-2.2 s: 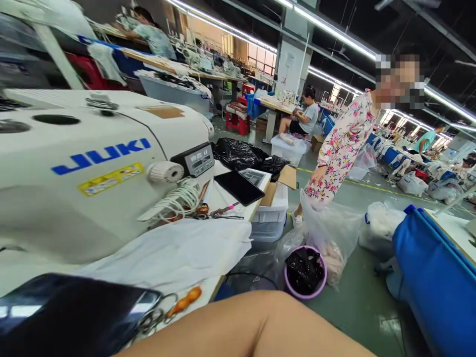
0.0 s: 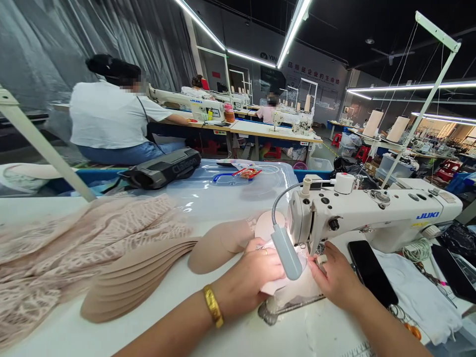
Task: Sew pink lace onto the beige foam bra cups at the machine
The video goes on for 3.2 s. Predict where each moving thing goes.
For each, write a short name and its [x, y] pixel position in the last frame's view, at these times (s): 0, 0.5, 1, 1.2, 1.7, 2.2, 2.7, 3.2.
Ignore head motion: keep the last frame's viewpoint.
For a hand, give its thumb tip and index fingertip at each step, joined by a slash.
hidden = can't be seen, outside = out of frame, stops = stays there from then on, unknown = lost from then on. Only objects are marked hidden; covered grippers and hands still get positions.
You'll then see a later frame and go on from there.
lace-covered beige bra cup: [286, 278] [285, 275] [288, 278] [288, 279] [281, 269] [281, 269] [265, 238] [275, 274]
right hand: [314, 262]/[309, 266] [314, 263]/[310, 266] [315, 263]/[308, 265] [314, 265]/[307, 266] [305, 291]/[304, 301] [305, 277]/[307, 285] [306, 277]/[306, 282] [307, 277]/[304, 280]

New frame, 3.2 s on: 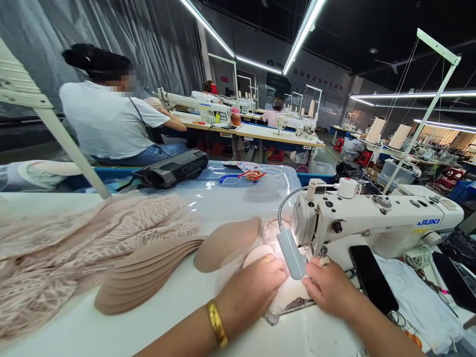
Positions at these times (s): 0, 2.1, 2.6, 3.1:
metal thread snips: hidden [337, 272] [337, 272] [321, 280]

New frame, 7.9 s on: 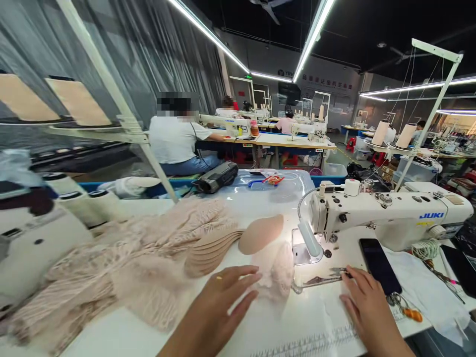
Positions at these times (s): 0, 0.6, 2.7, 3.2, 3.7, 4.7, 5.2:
pink lace piece: [274, 270] outside [279, 346] [276, 322] [268, 269] [262, 278] [266, 268]
beige foam bra cup: [261, 234] [261, 234] [277, 303] [276, 305] [290, 295] [302, 296] [303, 284]
metal thread snips: [339, 272] [348, 265] stops
left hand: [250, 289]/[255, 276] [267, 337]/[265, 343] [279, 283]/[282, 282] [286, 286]/[275, 283] [279, 285]/[285, 296] [297, 278]/[303, 281] [299, 274]/[304, 278]
right hand: [345, 296]/[338, 278] outside/[288, 339] [297, 293]/[300, 290] [308, 285]/[294, 289] [303, 281]/[300, 290] [321, 280]/[308, 288] [320, 273]/[309, 274]

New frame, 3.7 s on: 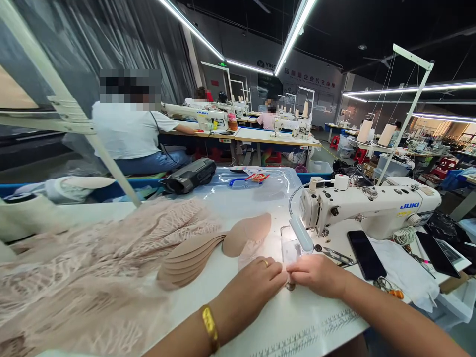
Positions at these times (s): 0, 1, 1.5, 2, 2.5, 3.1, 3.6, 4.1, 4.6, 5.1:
pink lace piece: [257, 270] [250, 279] [255, 269] [262, 250] [261, 250] [257, 270] [242, 309] [270, 347] [277, 341] [283, 334]
beige foam bra cup: [281, 293] [294, 292] [294, 280] [298, 265] [297, 265] [281, 281] [264, 317] [279, 354] [285, 346] [290, 335]
left hand: [269, 285]/[276, 295] [288, 276]/[294, 278] [290, 271]/[294, 275] [295, 257]/[298, 262] [296, 252]/[298, 258] [267, 289]/[280, 271] unknown
right hand: [294, 278]/[291, 287] [312, 275]/[300, 284] [310, 268]/[300, 270] [314, 261]/[311, 266] [317, 262]/[314, 266] [286, 276]/[288, 256] [284, 327]/[287, 293] [301, 327]/[308, 285] [304, 327]/[310, 282] [308, 316]/[312, 278]

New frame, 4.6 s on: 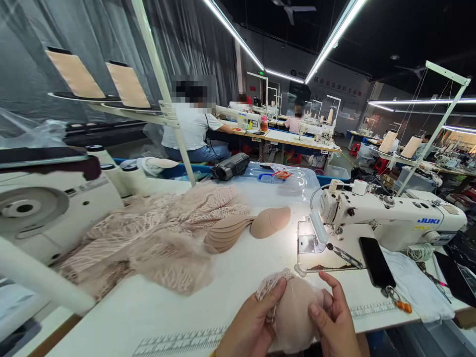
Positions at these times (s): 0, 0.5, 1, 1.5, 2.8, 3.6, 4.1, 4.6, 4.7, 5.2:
pink lace piece: [290, 309] [295, 306] [297, 299] [305, 289] [308, 283] [312, 280] [312, 279] [311, 271] [310, 271] [312, 267]
beige foam bra cup: [296, 315] [301, 309] [303, 304] [309, 292] [313, 275] [312, 266] [310, 265] [309, 259] [309, 257] [309, 254]
left hand: [289, 278]/[294, 273] [291, 275]/[297, 271] [297, 272]/[300, 269] [304, 259]/[304, 261] [301, 293]/[300, 301] [300, 272]/[300, 282] [297, 267]/[303, 280] [295, 257]/[298, 266] [291, 258]/[296, 266] [295, 255]/[299, 261]
right hand: [312, 306]/[320, 273] [316, 298]/[322, 270] [319, 292]/[322, 268] [324, 278]/[328, 264] [320, 256]/[318, 265] [326, 253]/[318, 258] [330, 255]/[318, 258] [325, 261]/[315, 267] [323, 270]/[314, 280] [330, 264]/[321, 269]

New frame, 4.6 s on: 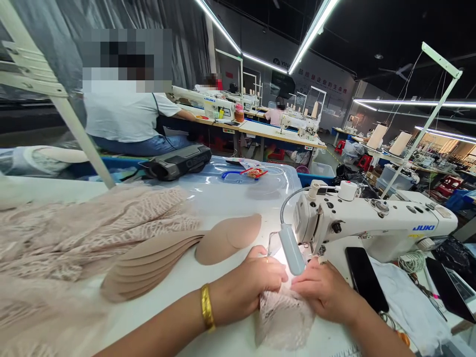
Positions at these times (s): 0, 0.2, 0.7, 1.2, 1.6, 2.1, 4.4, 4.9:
pink lace piece: [286, 309] [283, 309] [288, 300] [294, 292] [295, 283] [288, 283] [292, 276] [293, 276]
beige foam bra cup: [284, 290] [283, 288] [284, 282] [286, 275] [286, 269] [286, 279] [287, 273] [289, 273]
left hand: [264, 291]/[266, 306] [258, 292]/[263, 307] [265, 284]/[269, 294] [280, 272]/[280, 289] [289, 276]/[308, 273] [276, 299]/[294, 283] unknown
right hand: [305, 289]/[291, 301] [302, 305]/[290, 324] [312, 292]/[300, 302] [316, 280]/[305, 282] [318, 270]/[305, 264] [296, 297]/[289, 279] [317, 271]/[302, 266] [317, 269]/[305, 264]

